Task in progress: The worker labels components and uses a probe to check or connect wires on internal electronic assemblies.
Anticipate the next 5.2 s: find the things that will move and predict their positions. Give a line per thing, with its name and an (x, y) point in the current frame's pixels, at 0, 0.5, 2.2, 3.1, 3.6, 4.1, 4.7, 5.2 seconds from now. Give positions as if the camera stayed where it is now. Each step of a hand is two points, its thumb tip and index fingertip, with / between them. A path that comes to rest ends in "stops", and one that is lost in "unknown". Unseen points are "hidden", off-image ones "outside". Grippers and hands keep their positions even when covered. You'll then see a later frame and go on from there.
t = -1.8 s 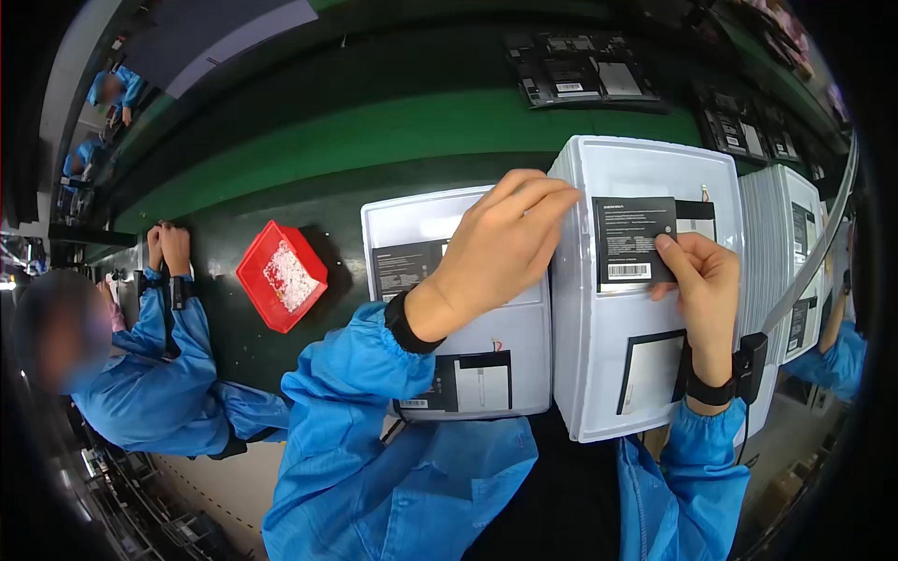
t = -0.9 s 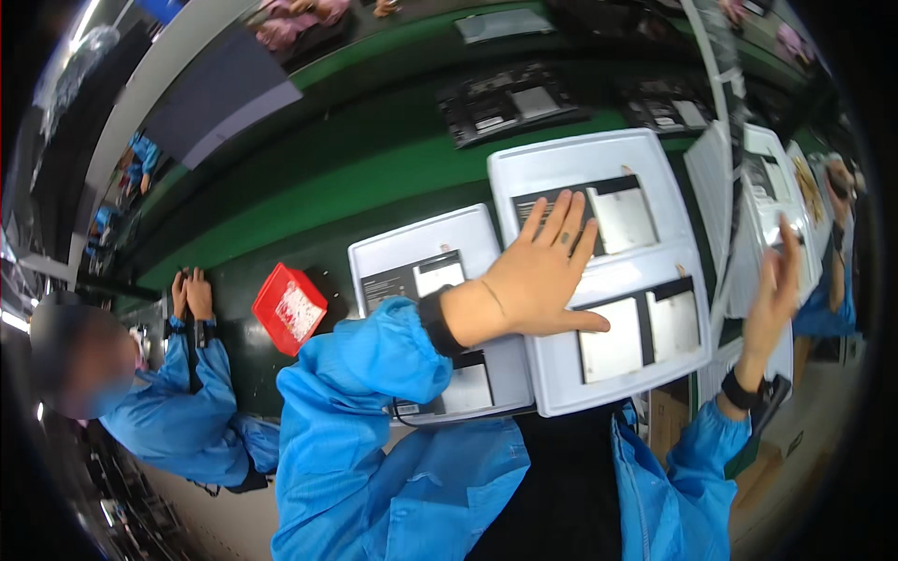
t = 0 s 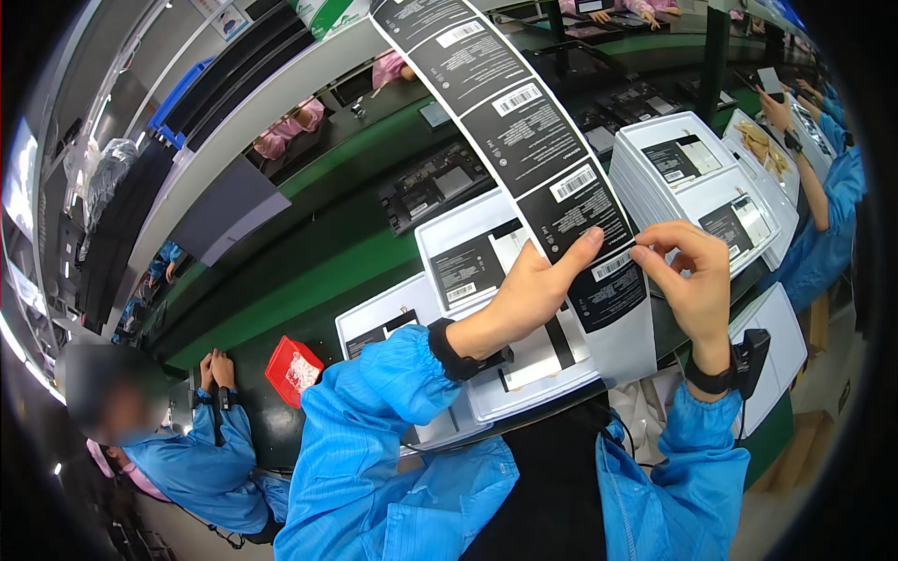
black barcode label: (467, 269) (467, 269) (467, 269) (405, 288) (368, 355) stops
black barcode label: (608, 292) (655, 290) (544, 350) (455, 379) (391, 423) (387, 409) stops
black barcode label: (572, 217) (570, 190) hidden (545, 187) (545, 187) (621, 263) (607, 335) (610, 314)
black barcode label: (521, 136) (520, 122) hidden (535, 131) (535, 131) (574, 178) (580, 280) (569, 266)
long strip of black labels: (523, 140) (532, 135) (519, 129) (519, 129) (519, 129) (569, 186) (544, 211) (524, 205)
white tray with two batteries: (508, 302) (508, 302) (508, 302) (460, 308) (408, 370) (395, 355) stops
left hand: (595, 231)/(611, 228) (587, 202)/(601, 201) (501, 385)/(510, 361) (392, 353)/(397, 359) (350, 393)/(355, 401) (477, 367)/(479, 301) (586, 276)/(603, 273) (579, 262)/(592, 261)
right hand: (641, 253)/(642, 243) (702, 302)/(718, 299) (579, 333)/(581, 334) (580, 323)/(572, 302) (654, 235)/(655, 218) (692, 353)/(694, 352) (638, 316)/(641, 303) (684, 323)/(688, 322)

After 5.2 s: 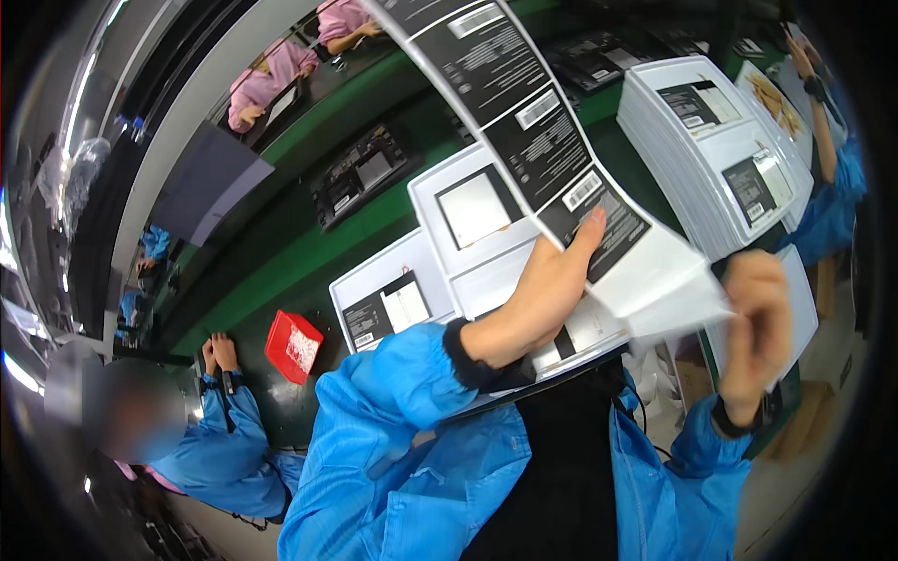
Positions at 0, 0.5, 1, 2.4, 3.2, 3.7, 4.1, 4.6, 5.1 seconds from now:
black barcode label: (676, 309) (642, 367) (766, 412) (467, 206) (474, 204) stops
black barcode label: (596, 222) (667, 208) hidden hidden hidden (656, 192) (664, 208) (665, 204) (623, 242)
long strip of black labels: (540, 147) (623, 114) (726, 141) (568, 48) (568, 48) (568, 48) (555, 49) (543, 54) (624, 63)
left hand: (605, 215)/(616, 213) (544, 295)/(494, 216) (631, 410)/(673, 379) (429, 227)/(423, 195) (454, 236)/(469, 216) (583, 245)/(571, 171) (652, 145)/(655, 125) (643, 148)/(643, 132) (608, 283)/(616, 210)
right hand: (725, 297)/(730, 296) (791, 253)/(814, 246) (830, 313)/(816, 332) (509, 190)/(516, 196) (517, 180)/(528, 171) (696, 190)/(695, 163) (706, 160)/(706, 143) (714, 177)/(723, 170) (698, 273)/(692, 266)

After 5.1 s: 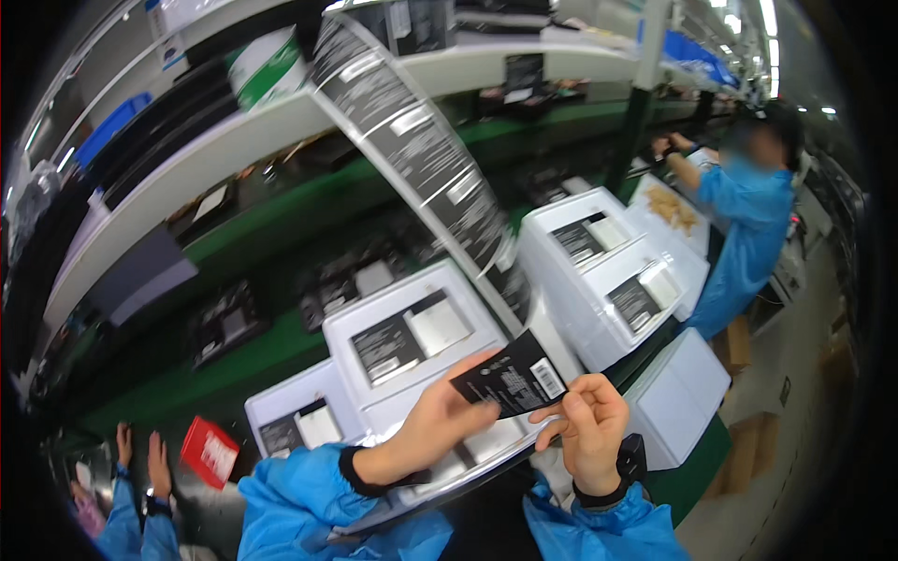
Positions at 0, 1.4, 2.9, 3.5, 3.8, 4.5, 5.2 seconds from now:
black barcode label: (387, 349) (387, 349) (260, 424) (281, 426) (281, 417) (284, 478) (261, 473)
black barcode label: (511, 377) (443, 454) (298, 510) (321, 505) (323, 500) (348, 551) (365, 536)
white tray with two batteries: (428, 379) (428, 379) (310, 451) (329, 449) (333, 443) (340, 491) (329, 470)
left hand: (495, 414)/(503, 355) (405, 487)/(394, 465) (268, 476)/(271, 483) (280, 473)/(275, 478) (282, 457)/(268, 452) (275, 429)/(264, 435) (233, 411)/(237, 434)
right hand: (576, 394)/(571, 390) (469, 450)/(472, 451) (392, 524)/(376, 490) (394, 536)/(383, 513) (409, 543)/(407, 537) outside (381, 527)/(396, 488)

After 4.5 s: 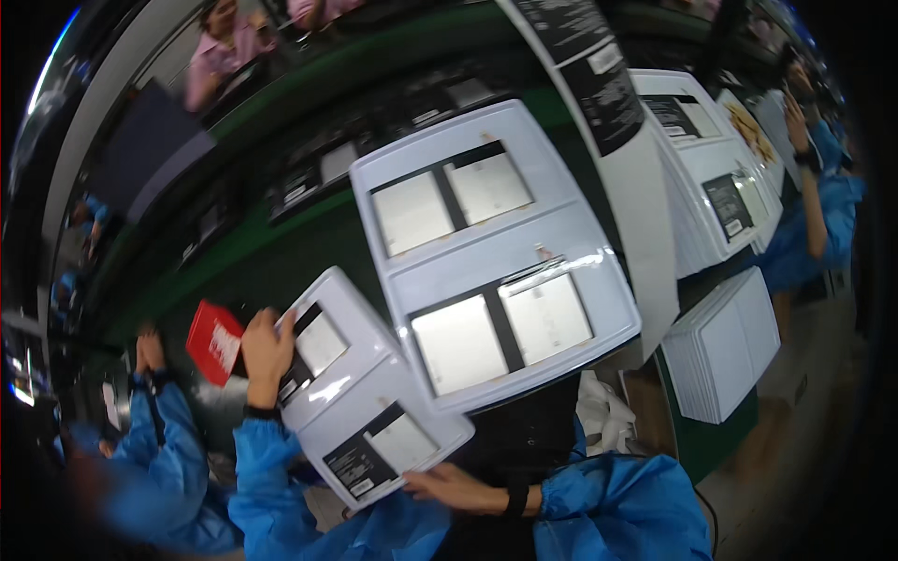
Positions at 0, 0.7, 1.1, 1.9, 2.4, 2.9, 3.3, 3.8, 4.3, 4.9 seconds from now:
black barcode label: (292, 374) (257, 372) (463, 386) (667, 139) (684, 101) stops
black barcode label: (359, 467) (377, 456) (684, 451) (722, 227) (739, 201) stops
white tray with two batteries: (358, 390) (342, 367) (617, 332) (706, 176) (713, 144) stops
stack of white battery trays: (491, 252) (491, 252) (491, 252) (491, 252) (491, 252) (491, 252) (491, 252) (491, 252) (529, 220) (585, 193)
open black laptop chassis: (203, 231) (203, 231) (203, 231) (203, 231) (203, 231) (195, 267) (233, 241) (187, 231) (297, 218) (301, 246)
open black laptop chassis: (316, 171) (316, 171) (316, 171) (316, 171) (316, 171) (316, 171) (316, 171) (316, 171) (316, 171) (281, 232)
left hand: (287, 314)/(275, 322) (234, 293)/(239, 323) (373, 315)/(379, 317) (415, 410)/(424, 409) (163, 291)/(170, 309) (186, 267)/(182, 280) (204, 259)/(200, 267) (150, 237)/(162, 241) (239, 216)/(252, 234) (243, 227)/(253, 236)
right hand: (403, 480)/(396, 482) (399, 455)/(425, 397) (745, 404)/(732, 344) (747, 214)/(742, 208) (662, 225)/(665, 193) (443, 337)/(476, 272) (451, 335)/(482, 272) (451, 339)/(484, 277) (492, 325)/(517, 241) (558, 286)/(581, 206)

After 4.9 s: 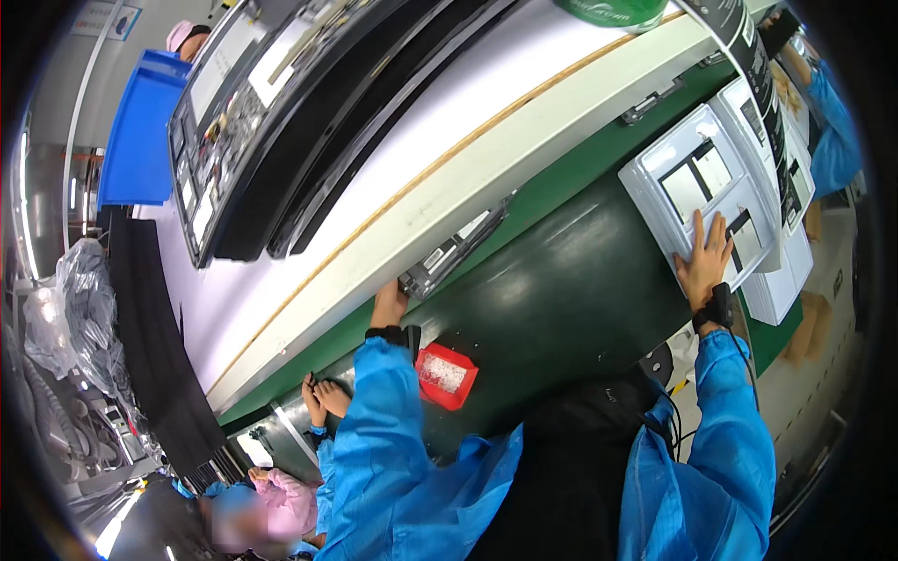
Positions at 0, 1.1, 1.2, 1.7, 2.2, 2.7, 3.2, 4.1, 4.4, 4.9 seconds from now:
stack of white battery trays: (699, 196) (667, 220) stops
open black laptop chassis: (452, 250) (469, 162) (471, 154) (423, 178) (471, 162) (464, 265) (535, 311) (539, 285) stops
open black laptop chassis: (463, 257) hidden hidden (472, 182) (537, 160) hidden hidden hidden hidden hidden
left hand: (395, 255)/(401, 256) (579, 231)/(575, 225) (557, 225)/(555, 219) (407, 227)/(416, 225) (463, 212)/(451, 212) (490, 308)/(451, 286) (511, 364)/(514, 349) (511, 332)/(502, 319) (508, 336)/(495, 327) (493, 344)/(484, 334)
right hand: (684, 258)/(700, 210) (744, 233)/(755, 204) (736, 220)/(751, 195) (719, 219)/(739, 195) (719, 228)/(737, 204) (717, 208)/(709, 213) (721, 207)/(716, 196) (721, 196)/(718, 181) (719, 202)/(716, 186) (737, 230)/(737, 215)

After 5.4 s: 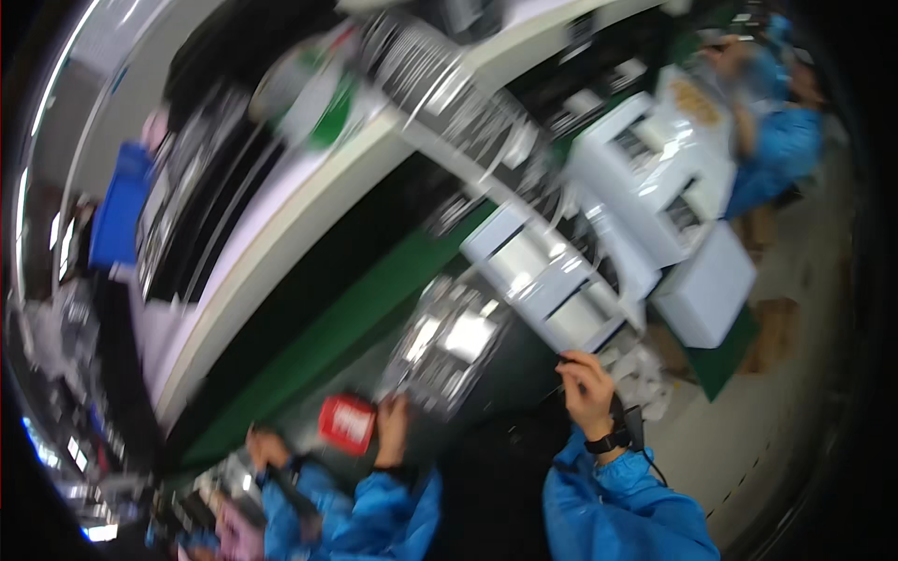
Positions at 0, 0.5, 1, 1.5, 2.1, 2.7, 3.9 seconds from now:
open black laptop chassis: (446, 344) (443, 356) (457, 362) (461, 365) (461, 365) hidden hidden
open black laptop chassis: (569, 89) (569, 89) (569, 89) (428, 205) (415, 223) (452, 370) (452, 371)
black tweezer probe: hidden hidden (515, 301) (527, 356) (571, 357) (514, 339) (487, 331)
left hand: (401, 399)/(399, 395) (388, 388)/(386, 377) (370, 382)/(409, 369) (409, 246)/(397, 253) (379, 224)/(384, 224) (430, 418)/(413, 413) (436, 347)/(433, 341)
right hand: (563, 366)/(562, 362) (483, 306)/(483, 291) (499, 306)/(510, 306) (508, 354)/(502, 353) (584, 357)/(556, 365) (510, 344)/(506, 328) (476, 342)/(474, 327)

